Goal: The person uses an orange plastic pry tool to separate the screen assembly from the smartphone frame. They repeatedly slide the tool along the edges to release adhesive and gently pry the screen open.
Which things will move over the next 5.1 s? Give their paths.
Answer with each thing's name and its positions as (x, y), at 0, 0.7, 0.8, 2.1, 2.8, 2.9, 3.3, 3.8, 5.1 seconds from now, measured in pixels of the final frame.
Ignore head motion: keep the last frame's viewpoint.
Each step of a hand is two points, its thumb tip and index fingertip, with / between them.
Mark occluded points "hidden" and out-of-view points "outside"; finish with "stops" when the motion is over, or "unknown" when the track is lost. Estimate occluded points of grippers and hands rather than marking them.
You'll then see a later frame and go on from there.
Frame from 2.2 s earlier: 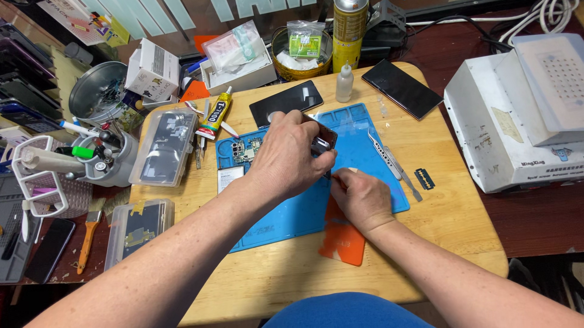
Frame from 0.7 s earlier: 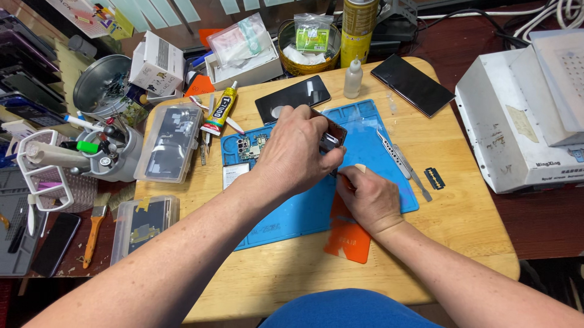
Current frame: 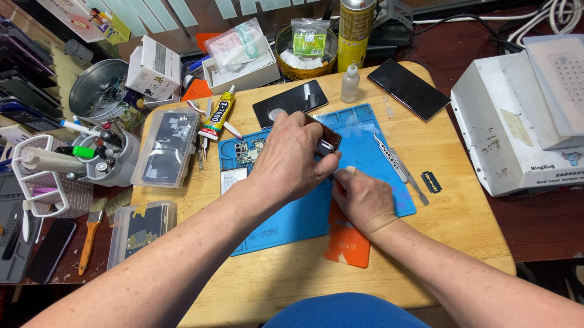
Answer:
smartphone frame with screen assembly: (326, 143) (313, 151) (310, 157) (326, 153) (330, 150) stops
orange plastic pry card: (348, 235) (357, 211) (368, 205) (362, 206) stops
left hand: (333, 158)/(327, 143) (324, 170)/(318, 155) (320, 173)/(313, 162) (341, 180)/(321, 153) (331, 163)/(321, 148) (331, 163)/(320, 150) (334, 163)/(323, 151) (335, 164)/(323, 151) (341, 173)/(329, 145)
right hand: (336, 186)/(338, 183) (341, 172)/(354, 157) (344, 166)/(364, 142) (330, 143)/(335, 141) (331, 136)/(332, 134) (330, 136)/(333, 133) (331, 138)/(335, 134) (331, 137)/(335, 132) (334, 146)/(344, 140)

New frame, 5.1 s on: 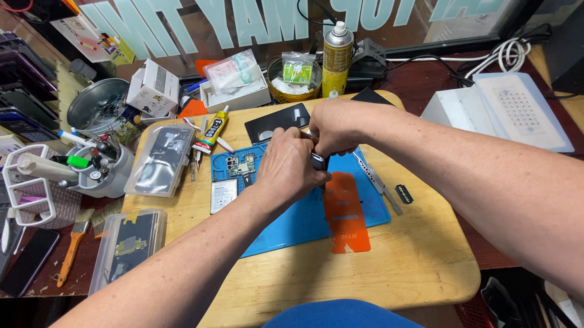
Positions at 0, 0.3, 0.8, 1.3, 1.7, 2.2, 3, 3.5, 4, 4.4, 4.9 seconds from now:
smartphone frame with screen assembly: (318, 160) (320, 162) (321, 161) (320, 161) (320, 161) (320, 161) (317, 150) (327, 148) (331, 175) (318, 167) (321, 171)
left hand: (326, 182)/(315, 157) (323, 176)/(314, 157) (322, 175)/(316, 157) (321, 175)/(314, 157) (321, 173)/(314, 159) (323, 174)/(315, 158) (327, 169)/(307, 134) (340, 166)/(303, 124) (316, 160)/(308, 163) (293, 153)/(291, 161) (246, 148)/(247, 130)
right hand: (320, 158)/(329, 152) (325, 153)/(327, 156) (326, 151)/(328, 153) (322, 156)/(327, 152) (322, 155)/(325, 150) (320, 153)/(324, 150) (329, 152)/(331, 147) (339, 159)/(351, 161) (330, 173)/(347, 176) (330, 175)/(346, 179) (329, 179)/(345, 182)

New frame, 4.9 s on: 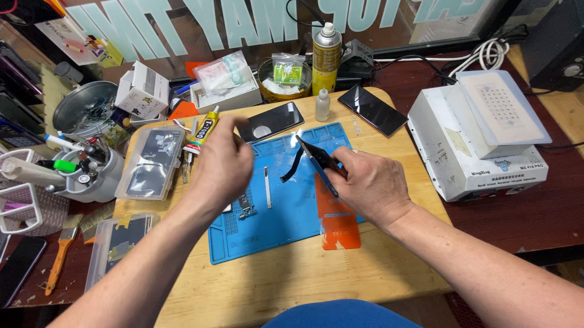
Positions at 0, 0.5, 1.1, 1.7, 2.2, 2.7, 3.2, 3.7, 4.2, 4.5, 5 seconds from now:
smartphone frame with screen assembly: (318, 162) (321, 165) (299, 157) (287, 172) (298, 172) (292, 173) (285, 172) (300, 168) (308, 163) stops
orange plastic pry card: (337, 210) (337, 210) (337, 210) (342, 207) (364, 164) (361, 165) (346, 178) (355, 212) (346, 219) (335, 230) (332, 234)
left hand: (244, 142)/(244, 124) (312, 158)/(311, 157) (303, 145)/(287, 145) (258, 162)/(258, 158) (292, 151)/(264, 155) (274, 154)/(256, 155) (286, 155)/(267, 148) (303, 184)/(295, 164) (316, 168)/(301, 153) (322, 156)/(302, 148) (320, 159)/(301, 151)
right hand: (326, 170)/(342, 172) (319, 170)/(324, 168) (307, 195)/(307, 163) (337, 196)/(333, 169) (364, 167)/(391, 149) (384, 187)/(383, 172) (346, 164)/(344, 154) (360, 197)/(353, 190) (344, 202)/(337, 190) (323, 192)/(318, 185) (318, 191)/(319, 190)

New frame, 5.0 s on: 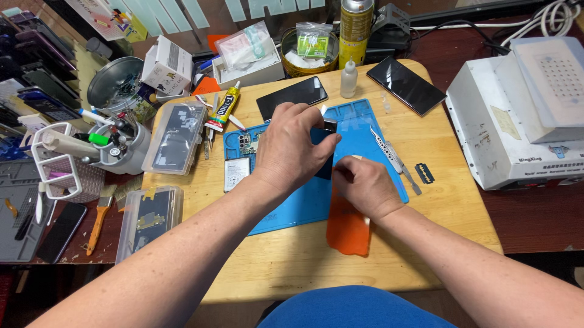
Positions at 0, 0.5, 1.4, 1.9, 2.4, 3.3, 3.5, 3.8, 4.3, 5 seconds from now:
smartphone frame with screen assembly: (323, 146) (326, 138) (325, 137) (325, 138) (324, 139) (322, 140) (323, 142) (319, 141) (284, 132) (291, 131)
orange plastic pry card: (348, 219) (346, 220) (352, 220) (352, 223) (352, 221) (356, 221) (354, 220) (354, 219) (355, 187) (328, 189)
left hand: (338, 141)/(318, 131) (332, 139)/(316, 136) (330, 141)/(315, 138) (331, 142)/(315, 139) (331, 143)/(315, 139) (328, 142)/(312, 141) (330, 147)/(312, 143) (333, 146)/(311, 145) (271, 110)/(251, 117) (284, 98)/(270, 90)
right hand: (335, 173)/(337, 173) (334, 172)/(337, 171) (334, 174)/(332, 169) (332, 175)/(336, 177) (336, 177)/(340, 176) (334, 176)/(339, 174) (334, 173)/(338, 171) (331, 173)/(335, 172) (357, 151)/(361, 139) (322, 129)/(335, 67)

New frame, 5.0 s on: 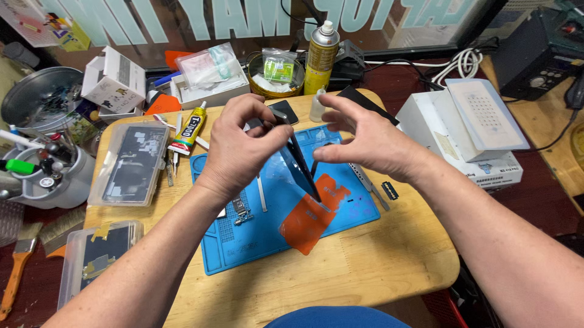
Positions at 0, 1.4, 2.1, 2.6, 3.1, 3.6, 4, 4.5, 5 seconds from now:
smartphone frame with screen assembly: (295, 159) (399, 152) (362, 158) (306, 166) (306, 170) (310, 160) (319, 154) (320, 150) (323, 149)
orange plastic pry card: (313, 214) (313, 214) (313, 214) (323, 216) (320, 212) (327, 206) (345, 202) (345, 202) (335, 200)
flat metal spudger: (375, 192) (375, 192) (375, 192) hidden hidden hidden (380, 194) (380, 185) (386, 173)
left hand: (289, 128)/(273, 120) (391, 122)/(379, 119) (354, 124)/(343, 119) (304, 158)/(286, 150) (316, 184)/(305, 166) (313, 169)/(303, 158) (331, 168)/(318, 153) (336, 161)/(318, 150) (338, 158)/(322, 146)
right hand: (322, 157)/(327, 98) (406, 157)/(364, 109) (383, 135)/(350, 102) (344, 219)/(314, 183) (340, 215)/(319, 190) (342, 216)/(322, 183) (363, 173)/(364, 158) (358, 161)/(364, 154) (336, 208)/(327, 183)

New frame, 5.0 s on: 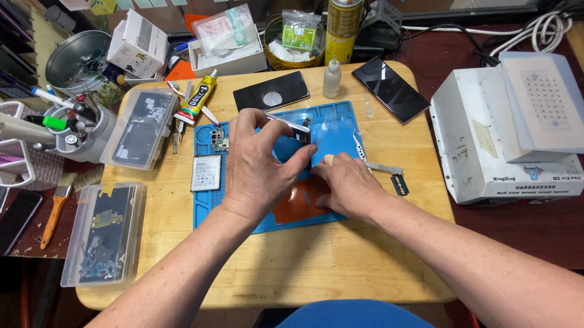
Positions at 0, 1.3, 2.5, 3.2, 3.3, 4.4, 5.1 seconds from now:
smartphone frame with screen assembly: (293, 141) (296, 146) (299, 147) (302, 150) stops
orange plastic pry card: (303, 199) (349, 160) (331, 165) (322, 166) (324, 166) (341, 201) (349, 213)
left hand: (311, 152)/(292, 137) (291, 139)/(283, 144) (288, 139)/(280, 145) (298, 134)/(286, 138) stops
right hand: (319, 204)/(314, 176) (361, 175)/(360, 168) (339, 179)/(341, 176) (318, 172)/(322, 169) (317, 170)/(320, 168) (315, 168)/(316, 167) (312, 168)/(316, 166)

